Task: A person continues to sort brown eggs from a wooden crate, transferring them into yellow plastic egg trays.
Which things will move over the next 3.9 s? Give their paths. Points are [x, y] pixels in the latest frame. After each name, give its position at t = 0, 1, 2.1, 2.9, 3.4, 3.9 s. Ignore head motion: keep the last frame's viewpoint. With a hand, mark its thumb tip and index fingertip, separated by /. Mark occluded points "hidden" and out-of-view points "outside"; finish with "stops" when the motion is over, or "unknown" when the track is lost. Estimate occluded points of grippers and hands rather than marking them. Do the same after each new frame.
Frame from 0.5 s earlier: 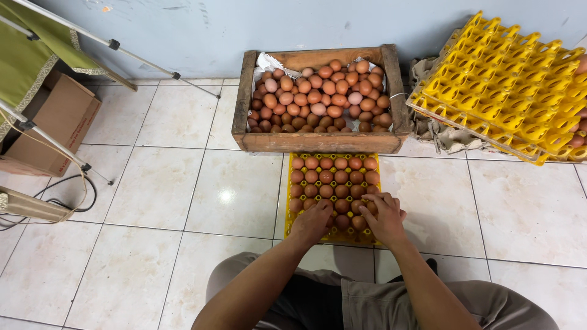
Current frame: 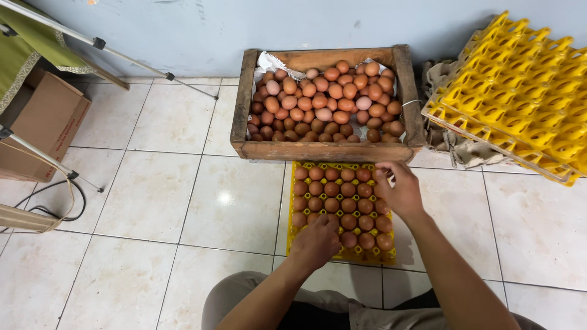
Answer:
brown egg: hidden hidden [302, 186] [296, 233] stops
brown egg: hidden hidden [337, 219] [316, 238] stops
left hand: [335, 244]/[332, 230] [310, 128]/[307, 128] [304, 195]/[302, 176] [296, 244]/[294, 227] [295, 246]/[297, 231] [295, 226]/[296, 220]
right hand: [379, 171]/[377, 163] [373, 133]/[373, 133] [332, 221]/[336, 205] [317, 246]/[312, 231] [313, 245]/[314, 224] [335, 185]/[332, 177]

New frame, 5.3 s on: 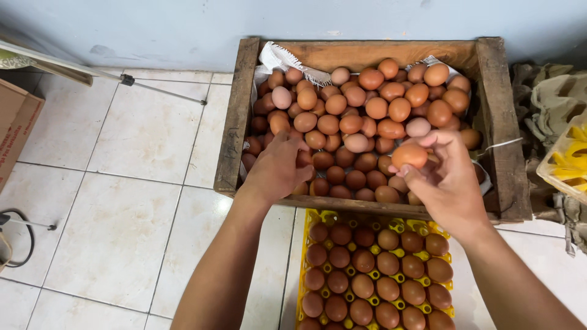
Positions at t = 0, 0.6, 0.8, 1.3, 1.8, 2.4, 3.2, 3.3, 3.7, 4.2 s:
yellow plastic egg tray: [376, 280] [376, 280] [376, 280] [376, 280] [376, 280] [376, 280] [374, 285] [374, 290] [373, 297] outside
brown egg: [310, 325] [310, 325] [310, 325] [310, 325] [310, 325] [310, 325] outside outside outside outside
brown egg: [303, 159] [323, 317] outside [324, 151] hidden hidden hidden hidden hidden hidden
brown egg: [409, 157] outside outside [408, 159] [379, 163] [402, 183] hidden hidden hidden hidden
left hand: [309, 168]/[305, 152] outside/[320, 298] outside/[320, 315] [334, 158]/[325, 138] [327, 169]/[326, 155] [309, 284]/[298, 253] [297, 286]/[296, 276] [296, 290]/[299, 282] [302, 283]/[305, 295] [316, 309]/[311, 327]
right hand: [405, 169]/[421, 143] outside/[430, 312] outside/[425, 325] [395, 165]/[405, 145] [373, 172]/[378, 152] [473, 313]/[479, 283] [469, 310]/[461, 301] [471, 311]/[463, 304] [464, 307]/[448, 318] outside

